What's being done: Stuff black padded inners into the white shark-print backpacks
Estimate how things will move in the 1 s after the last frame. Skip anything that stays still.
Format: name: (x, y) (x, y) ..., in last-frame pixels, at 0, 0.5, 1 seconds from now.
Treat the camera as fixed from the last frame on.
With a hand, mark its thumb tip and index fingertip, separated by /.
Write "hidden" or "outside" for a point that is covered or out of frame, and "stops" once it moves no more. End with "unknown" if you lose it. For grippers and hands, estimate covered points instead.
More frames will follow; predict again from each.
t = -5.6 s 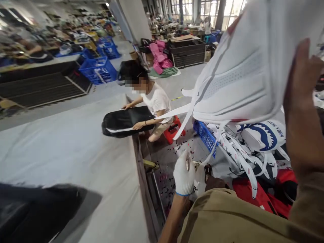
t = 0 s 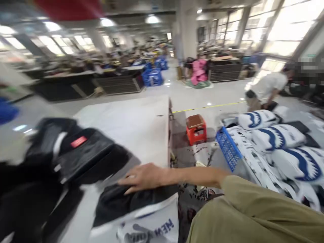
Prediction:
inside-out white backpack with black lining: (136, 213) (160, 177) (204, 181)
right hand: (122, 194)/(118, 182) (163, 196)/(151, 181) (218, 171)/(216, 169)

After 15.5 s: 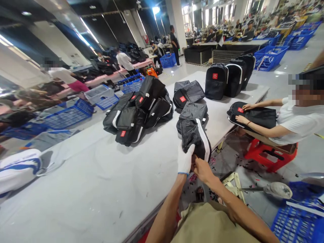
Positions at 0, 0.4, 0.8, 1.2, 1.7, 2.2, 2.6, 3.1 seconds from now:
inside-out white backpack with black lining: (195, 140) (192, 139) (191, 139) (191, 139) (197, 145) (195, 150) (204, 153) (224, 200)
left hand: (190, 144)/(185, 140) (189, 141)/(188, 139) (186, 140)/(187, 138) (184, 143)/(185, 142) (181, 146)/(182, 145) (177, 144)/(178, 143) (184, 141)/(186, 141) (227, 153)/(222, 158)
right hand: (191, 166)/(190, 163) (205, 146)/(204, 142) (202, 153)/(202, 146) (209, 139)/(210, 142) (221, 148)/(222, 151) (219, 154)/(218, 163) (227, 155)/(233, 148) (241, 180)/(239, 169)

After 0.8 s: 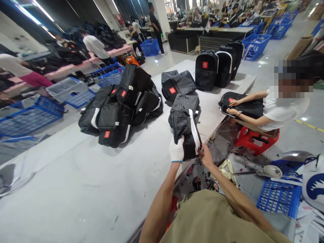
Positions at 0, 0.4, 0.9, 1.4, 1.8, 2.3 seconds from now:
inside-out white backpack with black lining: (186, 134) (186, 133) (193, 139) (191, 144) (200, 146) (226, 191)
left hand: (182, 135)/(182, 133) (180, 139)/(180, 137) (177, 142)/(178, 141) (172, 140)/(173, 139) (180, 136)/(182, 135) (227, 145)/(221, 150)
right hand: (198, 146)/(198, 139) (205, 132)/(205, 135) (216, 139)/(217, 142) (215, 145)/(213, 154) (223, 145)/(228, 138) (241, 169)/(238, 158)

